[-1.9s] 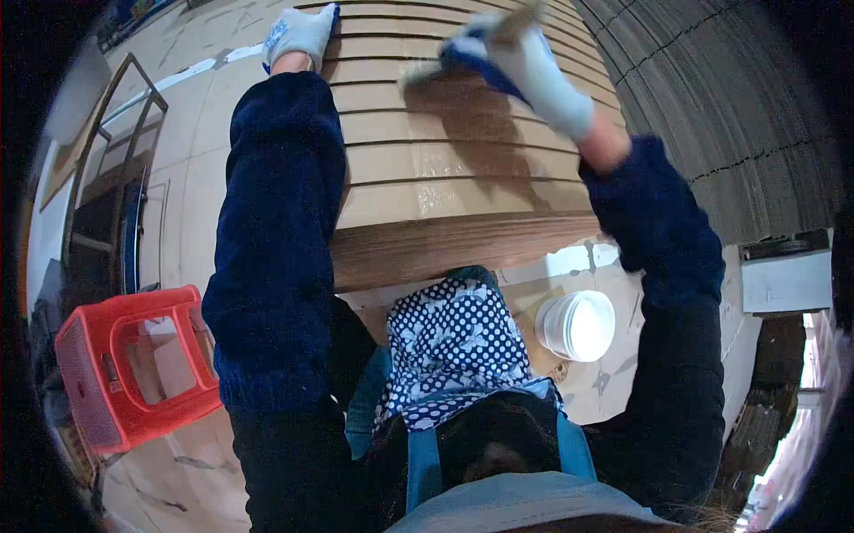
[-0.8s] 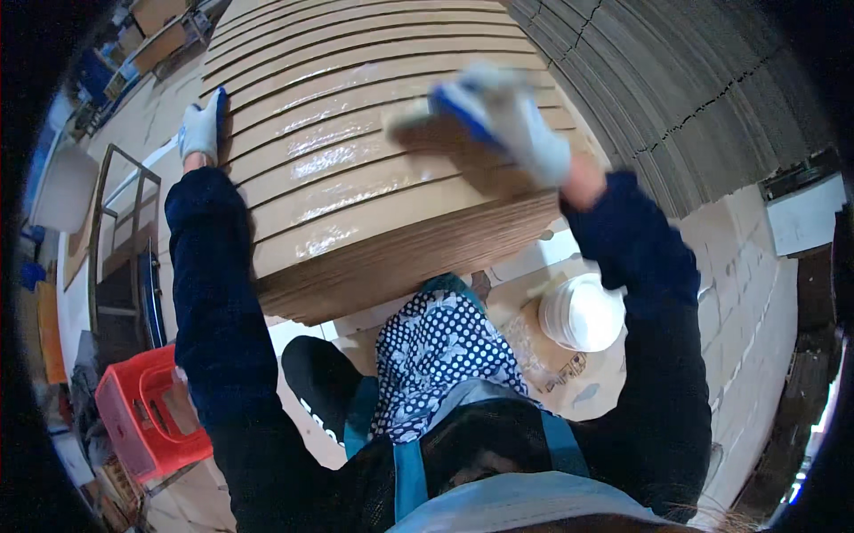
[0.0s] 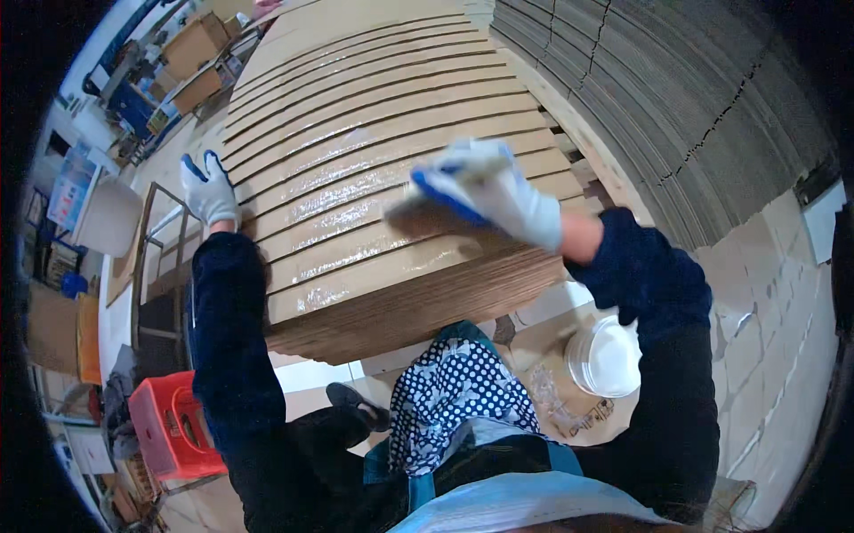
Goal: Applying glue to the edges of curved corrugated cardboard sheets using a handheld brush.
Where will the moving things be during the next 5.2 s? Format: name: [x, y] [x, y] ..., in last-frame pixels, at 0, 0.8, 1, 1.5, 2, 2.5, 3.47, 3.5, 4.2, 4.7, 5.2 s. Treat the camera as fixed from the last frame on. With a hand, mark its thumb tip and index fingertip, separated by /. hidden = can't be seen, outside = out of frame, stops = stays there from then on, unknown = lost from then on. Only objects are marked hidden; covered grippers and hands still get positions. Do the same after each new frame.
wide wooden-handled glue brush: [444, 200] [366, 129] [382, 131] [382, 16] [445, 201] [468, 236] [377, 300] [375, 320] [309, 89] [303, 103] [365, 120]
left hand: [205, 148]/[188, 152] [378, 130]/[380, 96] [386, 114]/[385, 108] outside/[371, 4] [448, 180]/[435, 189] [469, 235]/[460, 224] [372, 280]/[367, 274] [370, 307]/[366, 300] [313, 66]/[309, 77] [307, 75]/[297, 89] [366, 90]/[357, 103]
right hand: [432, 183]/[427, 172] [513, 95]/[512, 107] [520, 94]/[513, 106] [519, 98]/[515, 107] [515, 99]/[513, 109] [529, 93]/[527, 106] [522, 95]/[512, 102] [522, 96]/[512, 103] [522, 96]/[515, 106] stops

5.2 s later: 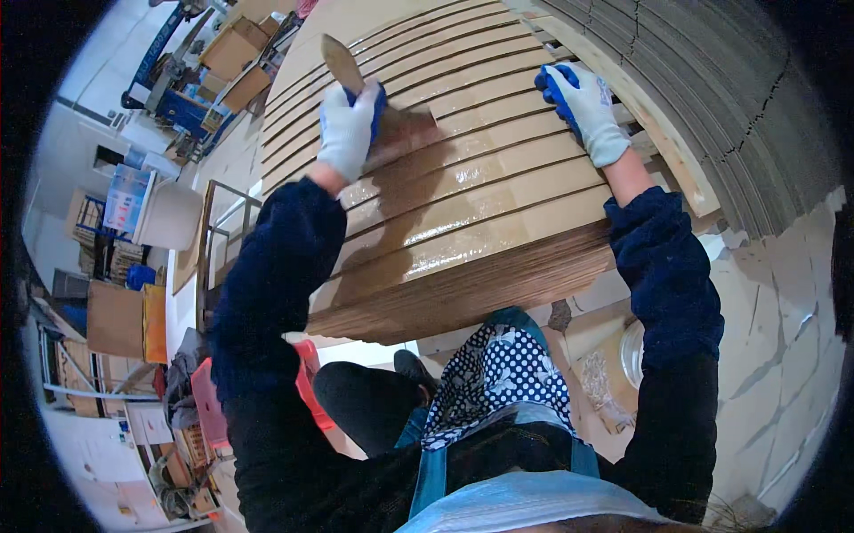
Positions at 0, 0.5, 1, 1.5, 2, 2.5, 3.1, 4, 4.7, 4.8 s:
wide wooden-handled glue brush: [382, 116] [398, 12] [466, 221] [489, 265] [375, 326] [424, 311] [465, 372] [613, 373] [593, 388] [593, 388]
fanned bunch of brown cardboard sheets: [420, 133] [420, 133] [420, 133] [420, 133] [420, 133] [420, 133] [420, 133] [420, 133] [420, 133] [408, 150]
left hand: [376, 87]/[373, 100] outside [460, 199]/[457, 208] [484, 258]/[482, 256] [354, 312]/[358, 304] [418, 296]/[415, 290] [481, 387]/[475, 359] [264, 308]/[235, 305] [277, 297]/[290, 292] [284, 291]/[291, 298]
right hand: [551, 67]/[547, 82] [546, 74]/[548, 85] [541, 75]/[546, 83] [545, 68]/[552, 80] [545, 71]/[551, 80] [541, 72]/[542, 78] [553, 72]/[547, 78] [621, 368]/[626, 365] [633, 313]/[622, 309] [644, 216]/[650, 195]

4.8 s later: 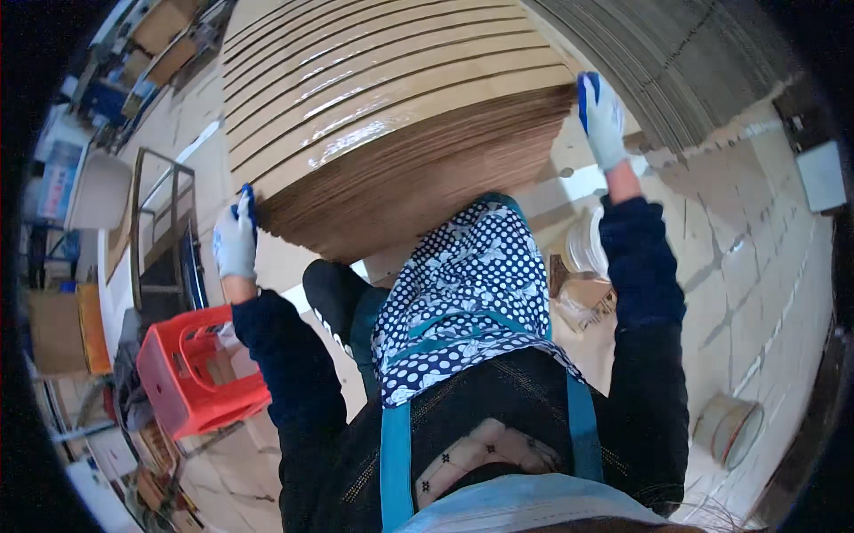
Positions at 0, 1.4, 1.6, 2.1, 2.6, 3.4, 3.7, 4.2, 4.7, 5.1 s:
fanned bunch of brown cardboard sheets: [367, 60] [366, 70] [371, 58] [376, 29] [370, 64] [372, 27] [375, 64] [376, 58] [376, 68] [369, 67]
left hand: [242, 194]/[244, 210] [231, 187]/[233, 197] [226, 200]/[229, 220] [203, 194]/[221, 194] [241, 191]/[241, 203] [214, 194]/[227, 193] [237, 200]/[234, 196] [214, 160]/[218, 162] [242, 149]/[242, 159] [235, 161]/[241, 178]
right hand: [582, 100]/[585, 84] [556, 43]/[561, 51] [566, 55]/[578, 63] [576, 37]/[565, 52] [546, 51]/[553, 64] [559, 48]/[566, 57] [555, 54]/[557, 59] [561, 24]/[570, 38] [523, 30]/[537, 42] [539, 34]/[537, 54]

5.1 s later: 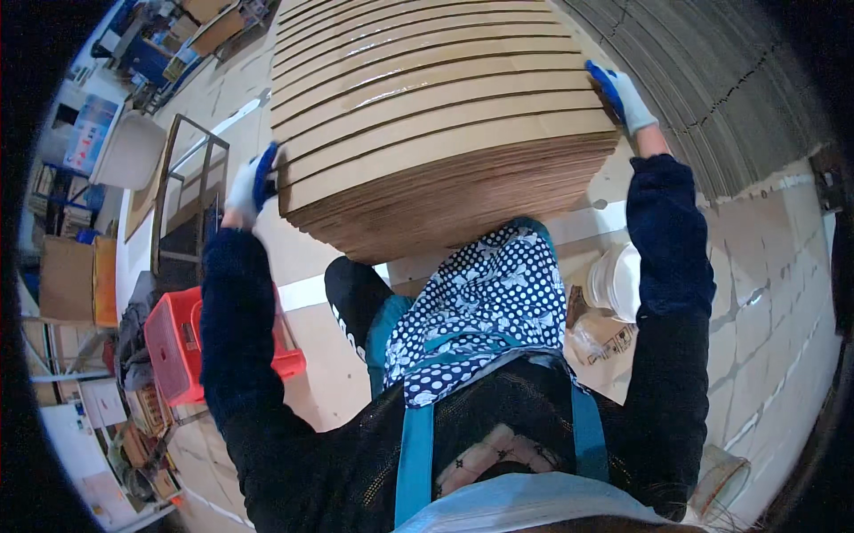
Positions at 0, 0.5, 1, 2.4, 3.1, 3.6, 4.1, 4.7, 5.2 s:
fanned bunch of brown cardboard sheets: [420, 73] [428, 45] [426, 71] [431, 72] [423, 72] [432, 70] [430, 74] [421, 83] [421, 65]
left hand: [273, 148]/[278, 166] [256, 172]/[265, 194] [280, 180]/[279, 182] [284, 177]/[283, 186] [284, 188]/[279, 214] [276, 193]/[280, 199] [285, 177]/[281, 191] [294, 140]/[295, 160] [272, 101]/[282, 111]
right hand: [595, 66]/[589, 85] [626, 81]/[622, 89] [607, 90]/[607, 99] [602, 91]/[607, 103] [603, 104]/[616, 109] [617, 104]/[615, 96] [601, 88]/[607, 108] [580, 68]/[591, 89] [574, 38]/[585, 52]

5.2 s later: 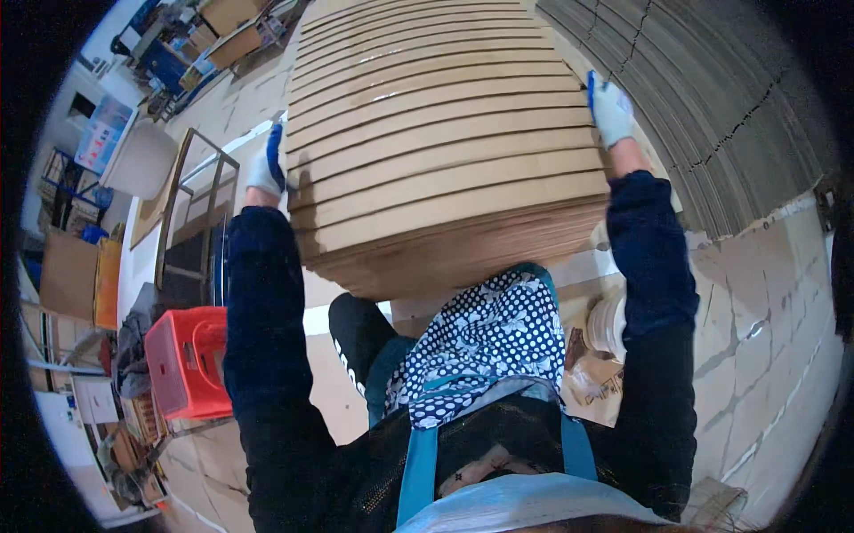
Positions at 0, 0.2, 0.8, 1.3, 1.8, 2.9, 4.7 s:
wide wooden-handled glue brush: [574, 348] [574, 348] [574, 348] [574, 348] [574, 348] [574, 348] [634, 323]
fanned bunch of brown cardboard sheets: [434, 107] [427, 103] [430, 108] [428, 103] [428, 110] [431, 126] [434, 129]
left hand: [286, 133]/[295, 143] [299, 136]/[302, 143] [295, 149]/[294, 158] [298, 114]/[301, 123] [298, 122]/[300, 130] [303, 152]/[298, 173] [303, 154]/[291, 165]
right hand: [584, 83]/[594, 96] [567, 80]/[576, 95] [569, 86]/[579, 99] [559, 48]/[569, 60] [552, 62]/[560, 68] [569, 97]/[585, 103] [640, 315]/[637, 314]

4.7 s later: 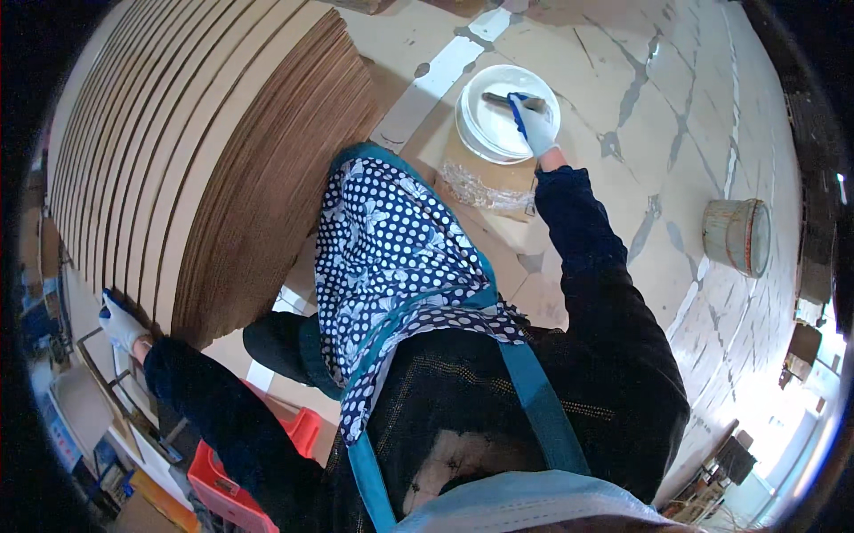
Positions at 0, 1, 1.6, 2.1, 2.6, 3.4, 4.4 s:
wide wooden-handled glue brush: [518, 108] [558, 111] [537, 114] outside [90, 240] [72, 181] [44, 227]
left hand: [106, 291]/[114, 303] [108, 287]/[115, 303] [113, 290]/[107, 282] [73, 265]/[86, 269] stops
right hand: [516, 96]/[513, 98] [579, 116]/[566, 121] [531, 131]/[529, 116] [474, 46]/[450, 26] [87, 195]/[106, 183] [67, 165]/[73, 140] unknown

